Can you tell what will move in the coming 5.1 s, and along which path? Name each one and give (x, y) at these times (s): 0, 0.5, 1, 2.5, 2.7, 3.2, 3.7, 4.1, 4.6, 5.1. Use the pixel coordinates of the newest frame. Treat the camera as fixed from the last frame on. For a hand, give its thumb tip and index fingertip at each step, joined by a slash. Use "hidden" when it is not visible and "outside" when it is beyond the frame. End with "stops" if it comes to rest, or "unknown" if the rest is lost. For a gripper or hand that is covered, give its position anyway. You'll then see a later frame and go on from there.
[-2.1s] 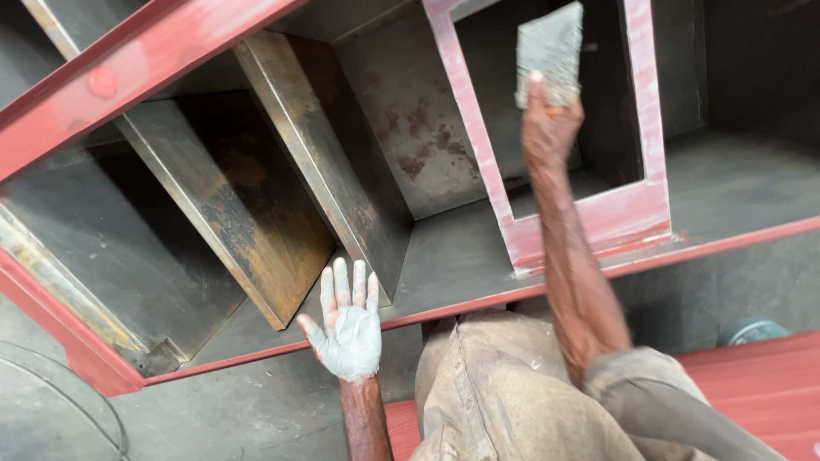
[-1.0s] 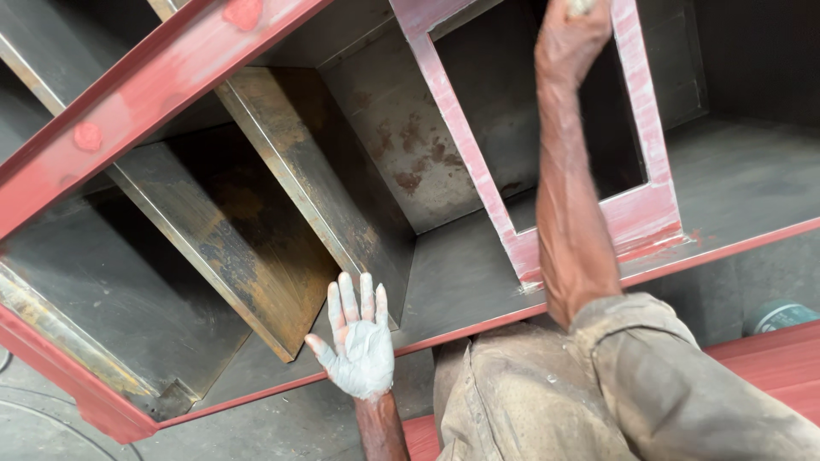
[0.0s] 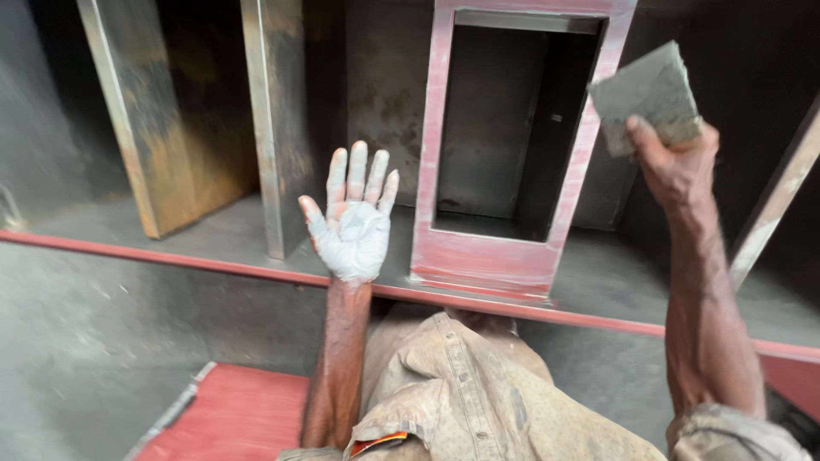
flat metal putty scraper: (646, 99) (626, 17) (530, 185) (525, 23) (551, 133) (598, 212) (534, 324) (508, 392) (610, 443) (564, 446)
lump of grey putty: (360, 228) (396, 260) (456, 187) (391, 244) (412, 223) (465, 284) (485, 378) (488, 396) (615, 425) (655, 438)
left hand: (297, 197)/(341, 147) (339, 245)/(369, 196) (376, 172)/(412, 107) (329, 238)/(351, 183) (345, 211)/(371, 153) (382, 271)/(437, 162) (438, 377)/(528, 274) (467, 397)/(505, 292) (428, 356)/(468, 268) (474, 398)/(537, 318)
right hand: (631, 126)/(632, 115) (631, 30)/(636, 30) (534, 195)/(531, 166) (531, 40)/(530, 29) (559, 152)/(552, 135) (593, 232)/(577, 217) (533, 345)/(520, 320) (513, 406)/(498, 381) outside/(597, 425) (562, 448)/(574, 456)

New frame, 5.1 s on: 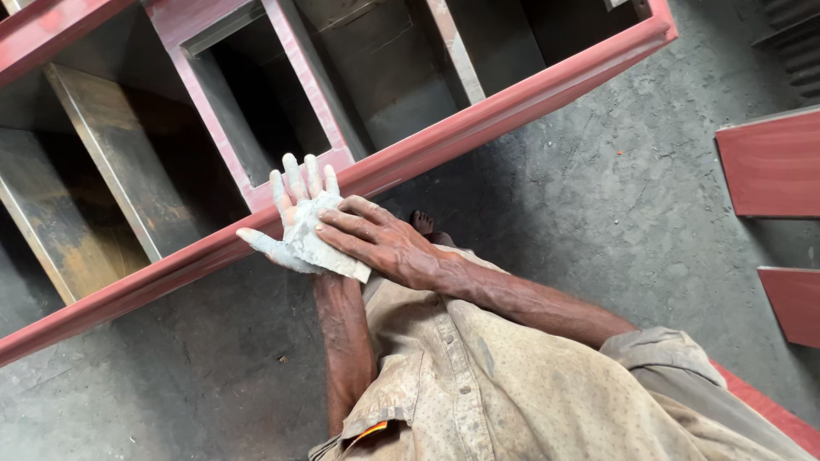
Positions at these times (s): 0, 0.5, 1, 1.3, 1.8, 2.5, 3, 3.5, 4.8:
flat metal putty scraper: (331, 238) (483, 140) (539, 186) (560, 207) (593, 191) (608, 199) (621, 200) (584, 221) (556, 199)
lump of grey putty: (351, 174) (383, 165) (419, 181) (453, 188) (592, 203) (623, 213) (524, 189) (564, 181) hidden
left hand: (237, 235)/(275, 166) (300, 139)/(343, 73) (367, 122)/(422, 89) (413, 121)/(474, 98) (571, 157)/(606, 115) (606, 179)/(636, 132) (500, 141)/(522, 120) (523, 137)/(564, 98) (513, 140)/(557, 113)
right hand: (357, 255)/(321, 230) (482, 167)/(462, 147) (531, 202)/(528, 179) (551, 222)/(552, 202) (574, 211)/(565, 209) (588, 214)/(576, 211) (616, 215)/(608, 199) (595, 231)/(591, 207) (606, 232)/(618, 185)

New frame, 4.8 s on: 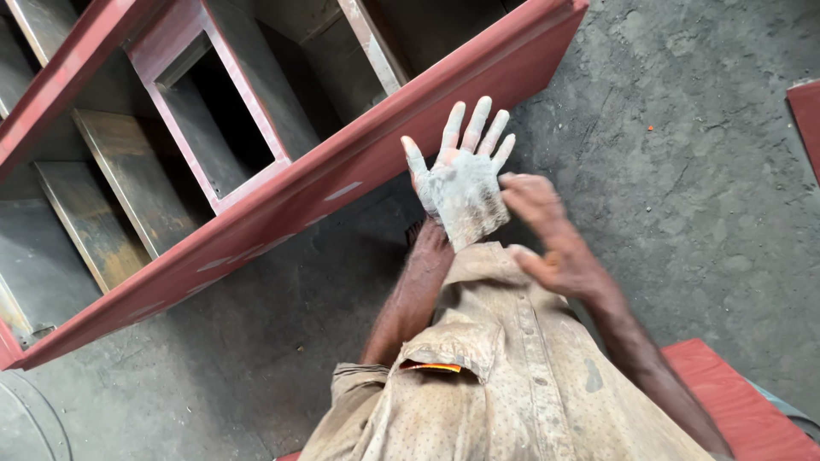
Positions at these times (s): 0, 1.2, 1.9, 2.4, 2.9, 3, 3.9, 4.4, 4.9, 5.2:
flat metal putty scraper: (470, 201) (442, 249) (448, 202) (507, 187) (601, 104) (594, 91) (563, 49) outside (611, 36) outside
lump of grey putty: hidden hidden hidden (440, 125) (541, 109) (559, 104) (543, 41) (549, 64) (554, 86) (538, 73)
left hand: (405, 141)/(467, 103) (422, 170)/(480, 170) (439, 120)/(505, 130) (388, 51)/(458, 23) (503, 21)/outside (511, 18)/outside outside (442, 93)/(433, 35) (500, 145)/(463, 96) (492, 88)/(450, 93)
right hand: (515, 240)/(509, 185) (470, 239)/(518, 190) (451, 221)/(464, 195) (514, 207)/(516, 190) (604, 126)/(596, 110) (595, 123)/(581, 113) (583, 49)/(561, 42) (582, 9)/outside (623, 15)/(585, 30) outside/(573, 3)

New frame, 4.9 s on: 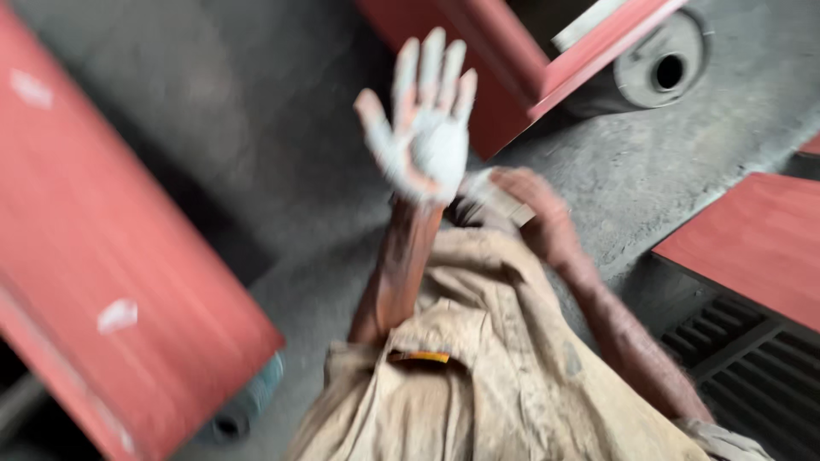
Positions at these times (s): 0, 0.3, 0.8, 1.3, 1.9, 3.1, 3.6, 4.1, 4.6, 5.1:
flat metal putty scraper: (495, 197) (525, 153) (607, 52) (608, 24) (567, 39) (580, 22) (573, 10) (568, 21) outside (552, 15)
lump of grey putty: (439, 150) (457, 139) (443, 159) (467, 200) (515, 210) (517, 203) (510, 205) (510, 212) (509, 205) (512, 214)
left hand: (368, 103)/(418, 53) (427, 82)/(430, 50) (388, 138)/(388, 94) (413, 198)/(409, 158) (461, 235)/(445, 193) (465, 232)/(446, 190) (460, 235)/(441, 191) (462, 242)/(445, 203) (458, 235)/(440, 192) (463, 244)/(444, 203)
right hand: (513, 202)/(497, 171) (524, 167)/(514, 146) (627, 67)/(606, 50) (631, 35)/(594, 22) (570, 35)/(550, 46) (582, 9)/(561, 23) (585, 3)/(558, 16) outside/(554, 26) outside (559, 7)/(540, 13)

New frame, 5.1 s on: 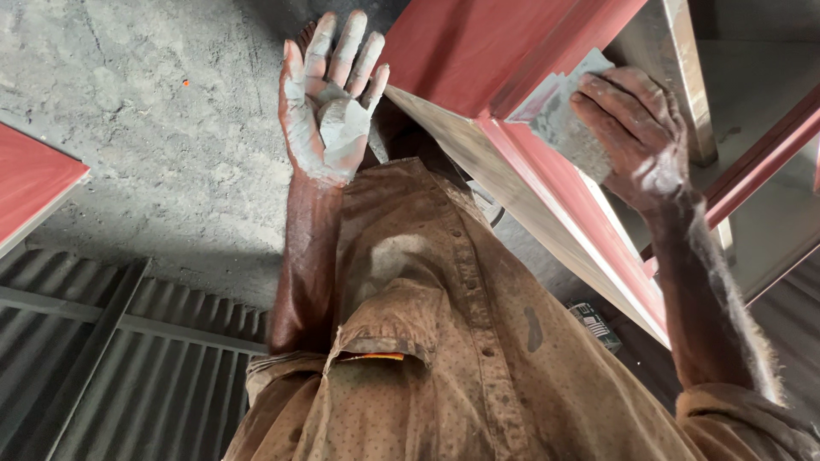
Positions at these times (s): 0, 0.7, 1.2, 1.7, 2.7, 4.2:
flat metal putty scraper: (573, 115) (616, 130) (585, 122) (591, 126) (658, 114) (510, 147)
lump of grey putty: (343, 125) (350, 125) (348, 127) (354, 124) (355, 117) (397, 120)
left hand: (281, 60)/(331, 18) (288, 59)/(341, 16) (287, 69)/(336, 28) (292, 67)/(340, 27) (294, 55)/(343, 18) (320, 39)/outside
right hand: (577, 121)/(579, 102) (618, 117)/(608, 105) (612, 135)/(586, 106) (635, 133)/(593, 107) (661, 118)/(653, 81) (513, 160)/(499, 125)

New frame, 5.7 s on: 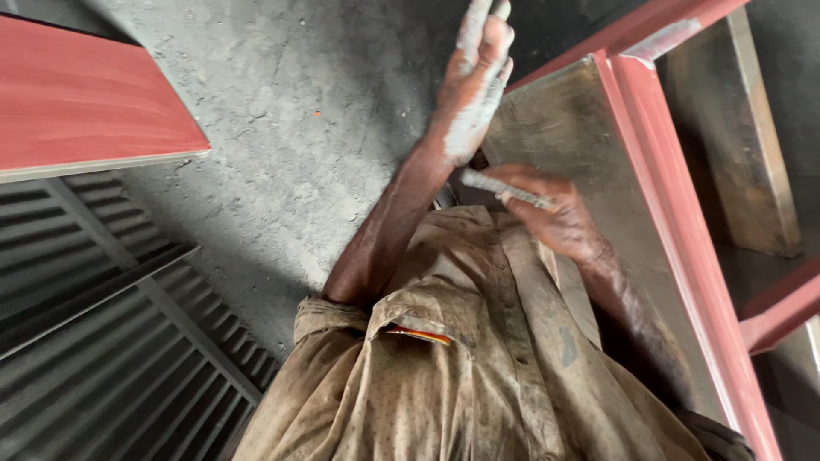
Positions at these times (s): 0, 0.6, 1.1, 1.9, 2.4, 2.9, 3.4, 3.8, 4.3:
flat metal putty scraper: (507, 191) (789, 85) (733, 61) (728, 42) (723, 45) (704, 34) (713, 23) (713, 19) (725, 8)
lump of grey putty: (477, 122) (407, 203) (448, 242) (472, 247) (479, 246) (479, 243) (480, 242) (478, 245) (485, 243)
left hand: (486, 49)/(479, 0) (366, 158)/(380, 127) (398, 223)/(402, 181) (420, 235)/(419, 189) (429, 233)/(427, 188) (429, 233)/(428, 186) (427, 231)/(428, 184) (426, 234)/(428, 190) (430, 231)/(434, 185)
right hand: (518, 195)/(507, 166) (772, 103)/(767, 66) (749, 51)/(711, 57) (739, 32)/(708, 43) (739, 30)/(705, 42) (732, 18)/(698, 32) (748, 2)/(704, 18) (748, 3)/(697, 22) outside/(716, 2)

